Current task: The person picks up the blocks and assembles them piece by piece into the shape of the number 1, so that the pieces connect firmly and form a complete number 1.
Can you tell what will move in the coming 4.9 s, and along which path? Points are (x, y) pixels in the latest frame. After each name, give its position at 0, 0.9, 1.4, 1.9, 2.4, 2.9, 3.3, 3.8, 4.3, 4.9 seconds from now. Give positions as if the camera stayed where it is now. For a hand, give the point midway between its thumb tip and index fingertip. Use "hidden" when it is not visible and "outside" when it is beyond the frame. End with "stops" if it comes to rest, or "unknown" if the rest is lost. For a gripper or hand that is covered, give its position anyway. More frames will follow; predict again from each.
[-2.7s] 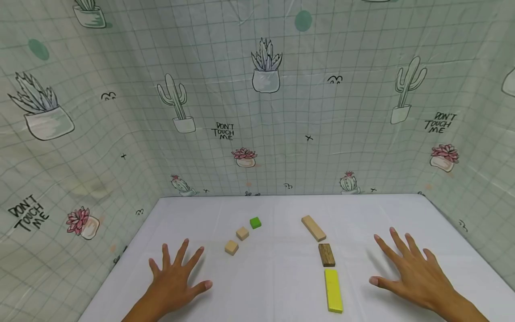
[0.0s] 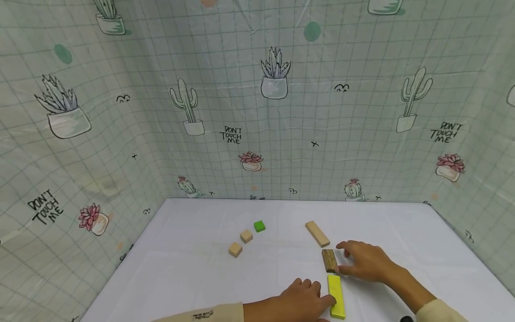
yellow rectangular block: (336, 296) (337, 291) (336, 289) (328, 295) (325, 296) (313, 294) (305, 292) (292, 290) (281, 291) (277, 293)
left hand: (332, 313) (335, 303) (326, 298) (314, 294) (309, 293) (297, 292) (290, 289) (278, 289) (268, 290) (263, 291)

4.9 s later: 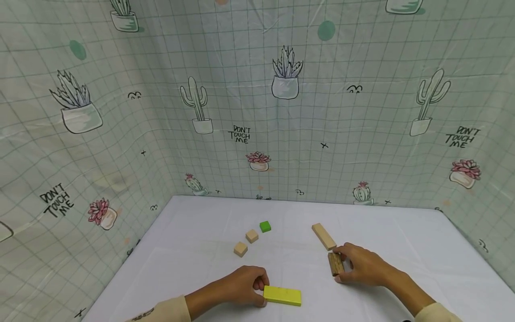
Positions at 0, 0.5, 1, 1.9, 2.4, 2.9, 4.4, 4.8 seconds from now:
dark brown wooden block: (336, 263) (334, 264) (334, 263) (332, 263) (329, 265) (320, 266) (295, 273) (292, 275)
right hand: (334, 263) (333, 263) (333, 262) (331, 262) (329, 264) (320, 267) (296, 273) (293, 274)

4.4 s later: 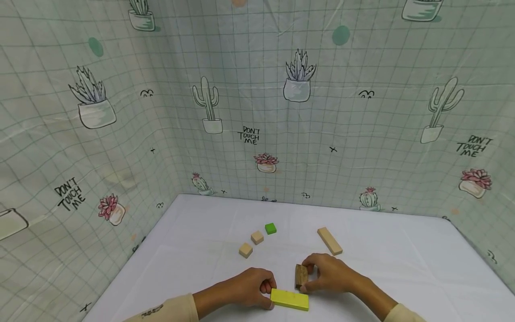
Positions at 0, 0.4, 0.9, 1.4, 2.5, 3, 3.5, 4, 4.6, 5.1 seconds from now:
dark brown wooden block: (301, 276) (298, 278) (295, 279) stops

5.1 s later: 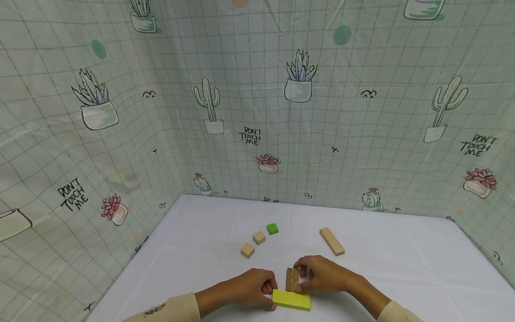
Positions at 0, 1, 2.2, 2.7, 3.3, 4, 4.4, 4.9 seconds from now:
right hand: (296, 276) (331, 243) stops

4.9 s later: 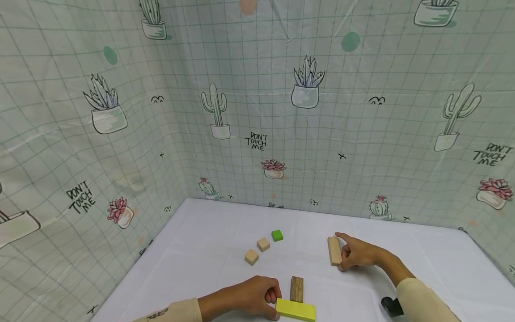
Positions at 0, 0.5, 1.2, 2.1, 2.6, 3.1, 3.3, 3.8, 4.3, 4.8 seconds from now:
long light wooden block: (335, 250) (335, 253) (323, 256) (308, 259) (304, 261) (301, 261) stops
right hand: (336, 249) (336, 251) (325, 254) (310, 258) (305, 258) (303, 259) (303, 259) stops

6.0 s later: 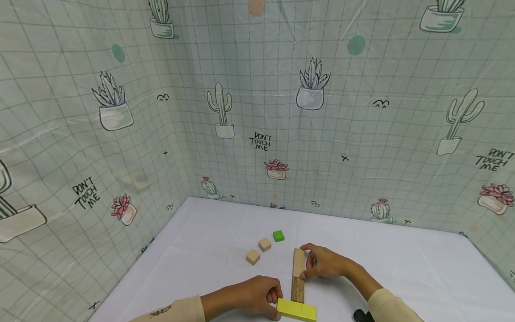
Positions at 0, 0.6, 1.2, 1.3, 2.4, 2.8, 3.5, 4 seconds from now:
right hand: (301, 260) (301, 260) (300, 260) (300, 260) (300, 253) (296, 244) (289, 236) (286, 236)

